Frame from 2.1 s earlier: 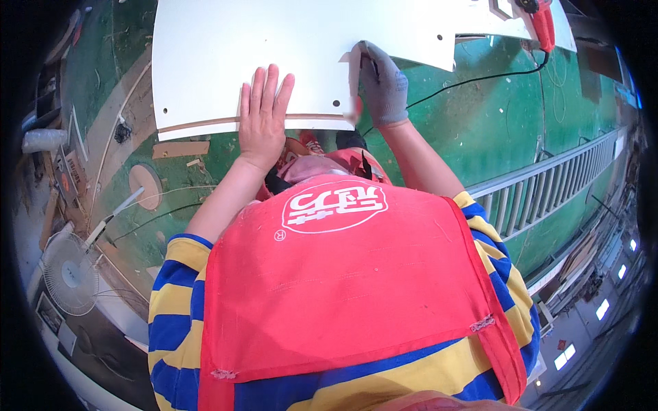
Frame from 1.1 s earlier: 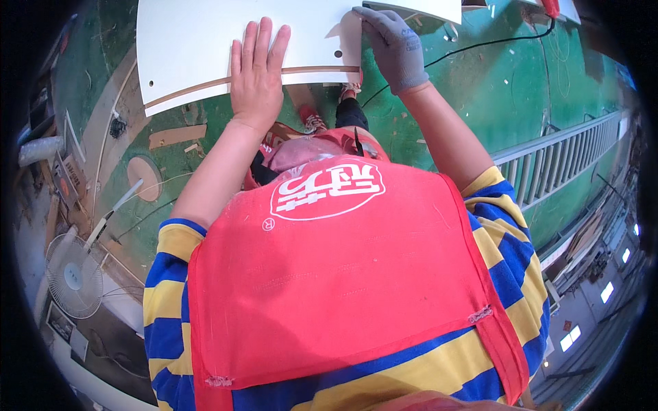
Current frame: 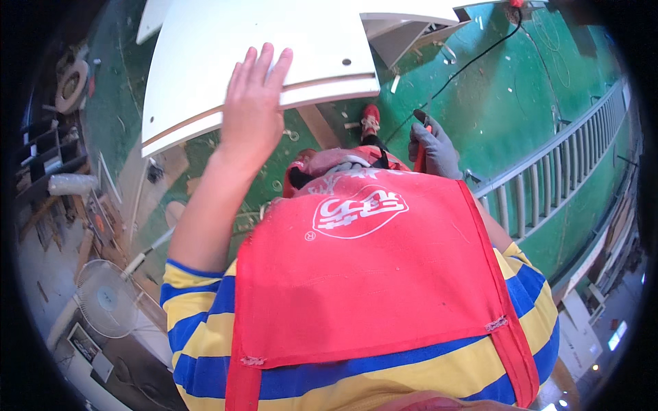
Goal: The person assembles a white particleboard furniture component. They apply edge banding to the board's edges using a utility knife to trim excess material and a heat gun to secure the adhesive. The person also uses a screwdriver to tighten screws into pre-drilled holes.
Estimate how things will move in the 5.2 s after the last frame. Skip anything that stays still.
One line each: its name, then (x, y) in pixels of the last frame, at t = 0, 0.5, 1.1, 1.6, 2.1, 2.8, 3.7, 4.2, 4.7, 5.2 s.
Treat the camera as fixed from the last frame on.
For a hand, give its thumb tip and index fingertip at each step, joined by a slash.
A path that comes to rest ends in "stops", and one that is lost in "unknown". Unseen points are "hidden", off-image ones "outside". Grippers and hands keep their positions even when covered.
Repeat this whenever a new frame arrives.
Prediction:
white notched board with groove: (267, 41) hidden hidden (299, 13) (301, 19) hidden (305, 33) (318, 24) hidden hidden
orange utility knife: (422, 144) (418, 124) (418, 105) (464, 59) (458, 52) hidden hidden hidden hidden (451, 99)
right hand: (416, 124)/(414, 114) (420, 104)/(415, 91) (421, 86)/(409, 86) (465, 56)/(468, 45) (454, 53)/(459, 44) (388, 60)/(390, 47) (408, 63)/(407, 51) (412, 60)/(412, 48) (411, 70)/(412, 49) (421, 59)/(419, 42)

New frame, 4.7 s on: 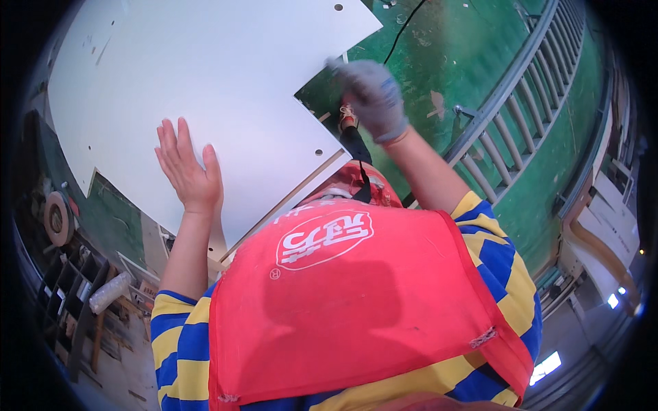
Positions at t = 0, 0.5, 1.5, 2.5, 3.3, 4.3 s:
white notched board with groove: hidden hidden (211, 95) (210, 104) (212, 148) (164, 151)
orange utility knife: hidden (404, 97) hidden hidden (363, 116) (337, 114)
right hand: (342, 83)/(329, 63) (347, 61)/(333, 43) (330, 77)/(321, 56) (307, 88)/(292, 66) (316, 138)/(290, 138) (326, 129)/(318, 109)

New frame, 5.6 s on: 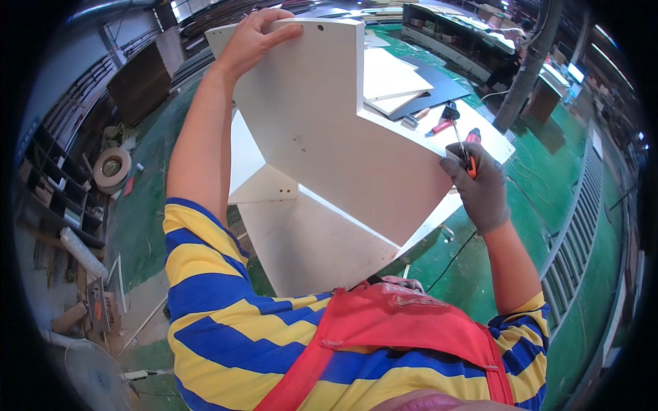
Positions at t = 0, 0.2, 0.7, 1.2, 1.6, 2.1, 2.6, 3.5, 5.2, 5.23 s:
white notched board with groove: (324, 139) (335, 131) (394, 189) (397, 220) (385, 227) (394, 235) (386, 243) (379, 242) (387, 230) (387, 230)
orange utility knife: (467, 159) (468, 178) (457, 257) (430, 297) (422, 306) (461, 261) (461, 261) (432, 263) (461, 274) (461, 274)
left hand: (295, 28)/(288, 23) (314, 6)/(316, 12) (458, 80)/(447, 92) (469, 192)/(458, 190) (464, 207)/(451, 205) (424, 205)/(424, 196) (399, 213)/(392, 192) (379, 244)/(378, 222) (453, 255)/(455, 245) (453, 255)/(454, 245)
right hand: (444, 164)/(453, 156) (445, 179)/(452, 166) (443, 253)/(448, 234) (423, 296)/(426, 283) (416, 304)/(411, 297) (457, 247)/(453, 251) (462, 247)/(454, 251) (432, 266)/(433, 262) (459, 257)/(454, 262) (459, 257)/(454, 261)

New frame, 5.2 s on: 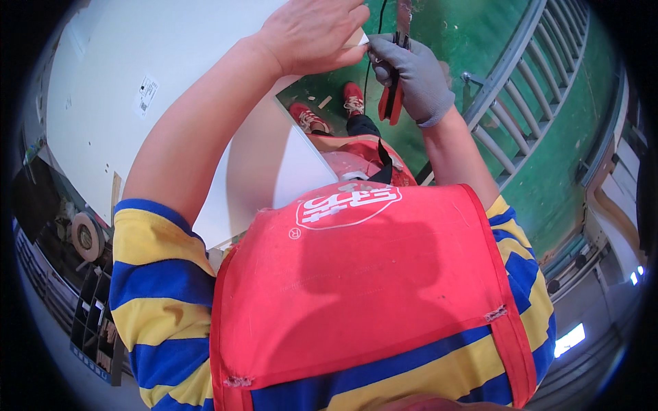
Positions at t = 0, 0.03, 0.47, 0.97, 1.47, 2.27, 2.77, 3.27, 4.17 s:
white notched board with groove: (211, 87) (211, 88) (210, 88) (210, 85) (224, 83) (225, 5) (48, 259) (155, 220) (240, 144)
orange utility knife: (396, 72) (396, 72) (395, 71) (391, 75) (397, 65) hidden hidden (329, 212) (362, 142)
left hand: (359, 44)/(350, 24) (360, 44)/(350, 24) (364, 41)/(350, 25) (363, 43)/(354, 29) (182, 88)/(179, 80) (280, 142)/(259, 140) (89, 342)/(53, 266) (208, 249)/(207, 220) (290, 161)/(304, 147)
right hand: (375, 40)/(371, 51) (376, 40)/(371, 50) (380, 39)/(371, 52) (381, 41)/(367, 49) (393, 31)/(372, 30) unknown

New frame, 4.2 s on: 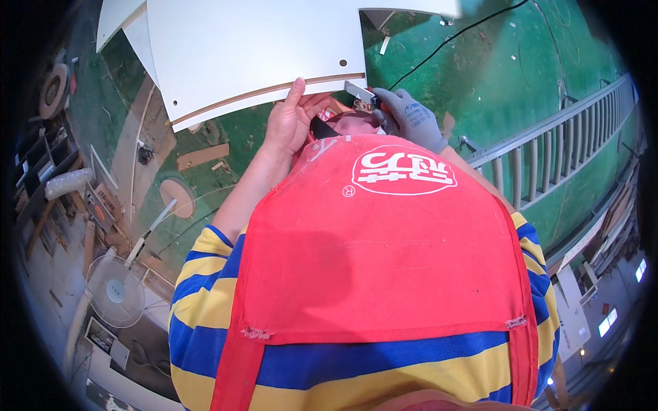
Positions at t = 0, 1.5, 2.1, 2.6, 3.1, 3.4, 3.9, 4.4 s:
white notched board with groove: (262, 41) (260, 37) (258, 34) (256, 32) (260, 33) (260, 32) (263, 17) (266, 2)
orange utility knife: (372, 101) (381, 90) (372, 43) (367, 55) (377, 62) (376, 24) (389, 30) (484, 68)
left hand: (296, 79)/(314, 80) (302, 83)/(320, 87) (300, 84)/(319, 87) (300, 83)/(321, 85) (301, 88)/(321, 92) (306, 87)/(324, 98) (276, 96)/(299, 101) (277, 96)/(302, 107)
right hand: (378, 114)/(377, 92) (385, 96)/(385, 76) (372, 51)/(376, 39) (369, 58)/(372, 49) (377, 65)/(379, 53) (372, 28)/(380, 22) (387, 27)/(396, 25) (483, 46)/(485, 50)

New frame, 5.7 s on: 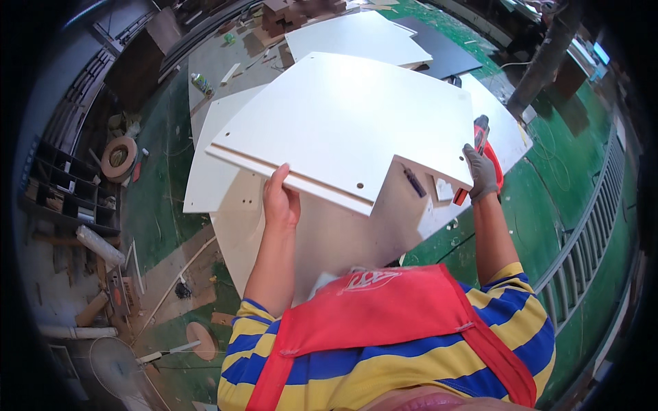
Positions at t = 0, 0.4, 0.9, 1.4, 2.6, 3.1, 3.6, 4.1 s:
white notched board with groove: (344, 123) (359, 85) (355, 52) (355, 52) hidden hidden hidden hidden
orange utility knife: (470, 175) (451, 122) (426, 113) (322, 158) (409, 192) (409, 192) hidden hidden
white notched board with loose edge banding: (221, 154) (221, 154) (250, 150) (246, 152) (302, 280) (307, 277) (311, 264) (302, 266)
red heat gun: (484, 144) (484, 144) (484, 144) (484, 144) (476, 152) (506, 170) (432, 326) (405, 331)
left hand: (284, 165)/(288, 158) (317, 116)/(321, 121) (294, 178)/(275, 166) (261, 215)/(255, 213) (356, 341)/(347, 344) (294, 278)/(281, 269) (295, 261)/(279, 250) (291, 262)/(280, 251)
right hand: (466, 145)/(462, 149) (448, 97)/(447, 104) (404, 89)/(401, 96) (321, 161)/(321, 159) (478, 176)/(491, 160) (503, 196)/(507, 186) (446, 335)/(436, 325) (420, 333)/(407, 329)

